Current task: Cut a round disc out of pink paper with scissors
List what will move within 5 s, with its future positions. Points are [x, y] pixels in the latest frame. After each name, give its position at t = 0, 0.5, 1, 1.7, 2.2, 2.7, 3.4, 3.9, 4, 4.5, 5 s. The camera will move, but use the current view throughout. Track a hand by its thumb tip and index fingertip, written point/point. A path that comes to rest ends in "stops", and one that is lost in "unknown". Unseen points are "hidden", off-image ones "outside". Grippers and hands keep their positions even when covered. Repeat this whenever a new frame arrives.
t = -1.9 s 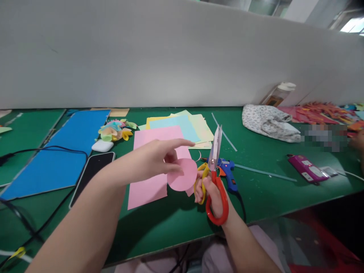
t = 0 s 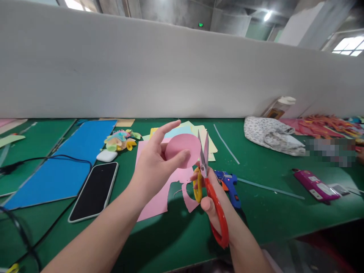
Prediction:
pink paper disc: [183, 151] [186, 153] [187, 153] [183, 149] [180, 147] [177, 144] [175, 142] [173, 140] [173, 140] [170, 139] [175, 143]
scissors with red and yellow handles: [207, 182] [207, 183] [208, 183] [206, 183] [204, 183] [203, 183] stops
left hand: [189, 152]/[176, 124] [191, 154]/[180, 125] [193, 154]/[181, 126] [187, 150]/[176, 123] [185, 148]/[172, 120] [182, 145]/[169, 118] [178, 143]/[165, 115] [177, 142]/[164, 114] [177, 142]/[164, 114] [175, 139]/[160, 112] [178, 143]/[167, 116]
right hand: [208, 206]/[194, 163] [209, 206]/[194, 165] [210, 200]/[193, 168] [207, 196]/[190, 171] [206, 202]/[189, 174] [206, 203]/[188, 176] [201, 204]/[187, 178] [198, 204]/[186, 179] [196, 203]/[186, 179] [196, 202]/[185, 180] [203, 211]/[187, 175]

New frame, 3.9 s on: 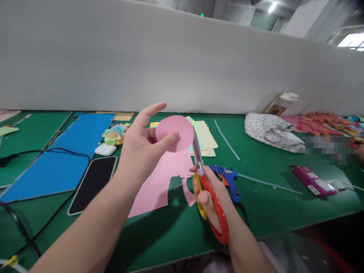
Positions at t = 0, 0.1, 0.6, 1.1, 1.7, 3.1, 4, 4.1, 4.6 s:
pink paper disc: [175, 133] [174, 134] [172, 132] [177, 136] [183, 142] [179, 137] [172, 133] [172, 133] [169, 131]
left hand: [179, 135]/[165, 106] [179, 135]/[165, 105] [177, 132]/[162, 104] [180, 136]/[169, 107] [185, 141]/[178, 114] [181, 137]/[171, 107] [174, 132]/[161, 102] [172, 131]/[159, 101] [169, 130]/[155, 100]
right hand: [201, 197]/[187, 173] [200, 197]/[187, 173] [199, 195]/[186, 174] [207, 205]/[188, 169] [214, 195]/[190, 168] [211, 199]/[192, 174] [204, 199]/[191, 178] [203, 199]/[191, 178] [203, 205]/[187, 179]

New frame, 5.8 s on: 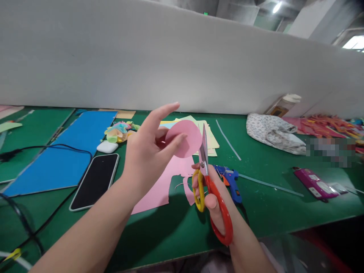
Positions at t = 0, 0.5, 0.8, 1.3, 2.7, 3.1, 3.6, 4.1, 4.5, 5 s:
pink paper disc: [184, 139] [186, 140] [184, 139] [180, 138] [172, 135] [180, 141] [179, 141] [176, 140] [174, 138] [175, 141]
left hand: [181, 139]/[177, 106] [182, 138]/[179, 108] [180, 138]/[177, 106] [179, 136]/[172, 104] [169, 130]/[160, 98] [179, 136]/[173, 104] [180, 135]/[174, 105] [178, 132]/[169, 104] [177, 129]/[167, 102] [179, 132]/[171, 105]
right hand: [214, 205]/[192, 168] [214, 202]/[192, 170] [214, 199]/[194, 171] [212, 201]/[192, 174] [203, 204]/[190, 179] [210, 207]/[191, 172] [211, 203]/[190, 174] [208, 204]/[190, 178] [201, 202]/[191, 179] [206, 208]/[188, 175]

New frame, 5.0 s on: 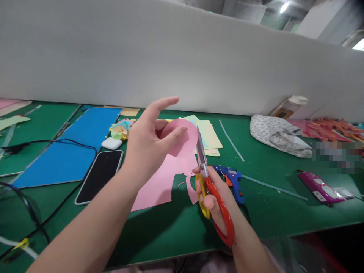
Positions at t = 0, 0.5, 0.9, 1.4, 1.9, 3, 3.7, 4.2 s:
pink paper disc: [180, 138] [183, 142] [182, 140] [176, 137] [173, 135] [184, 140] [182, 136] [181, 134]
left hand: [184, 129]/[177, 103] [185, 132]/[180, 106] [185, 132]/[179, 105] [183, 128]/[175, 103] [182, 125]/[172, 99] [190, 144]/[191, 108] [190, 141]/[185, 106] [189, 141]/[183, 105]
right hand: [210, 206]/[191, 173] [212, 202]/[191, 170] [213, 200]/[193, 173] [208, 204]/[190, 177] [206, 206]/[190, 180] [216, 203]/[193, 170] [213, 202]/[194, 173] [217, 201]/[193, 175]

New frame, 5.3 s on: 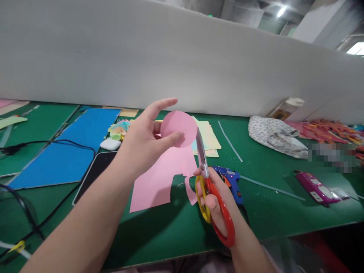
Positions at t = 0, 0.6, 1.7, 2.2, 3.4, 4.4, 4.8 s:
pink paper disc: [179, 130] [185, 136] [181, 131] [182, 131] [182, 133] [183, 135] [184, 139]
left hand: [183, 134]/[175, 102] [189, 141]/[187, 109] [182, 134]/[176, 103] [182, 133]/[175, 103] [181, 131]/[174, 102] [190, 145]/[182, 107] [191, 151]/[188, 113]
right hand: [213, 205]/[193, 177] [213, 197]/[195, 171] [211, 199]/[194, 178] [213, 204]/[194, 175] [213, 197]/[194, 177] [216, 206]/[193, 170] [210, 201]/[192, 171]

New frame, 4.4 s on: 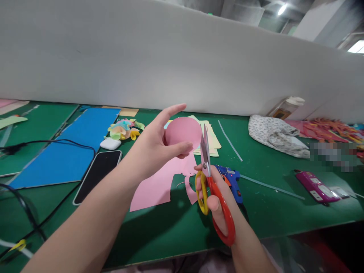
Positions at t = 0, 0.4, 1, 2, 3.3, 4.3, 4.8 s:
left hand: [191, 145]/[183, 107] [192, 150]/[189, 113] [191, 148]/[187, 111] [190, 143]/[180, 108] [192, 144]/[186, 111] [185, 134]/[176, 105] [193, 137]/[176, 103]
right hand: [217, 206]/[194, 169] [212, 201]/[193, 170] [215, 202]/[195, 173] [212, 197]/[196, 176] [219, 197]/[197, 170] [217, 200]/[195, 175] [213, 199]/[194, 176]

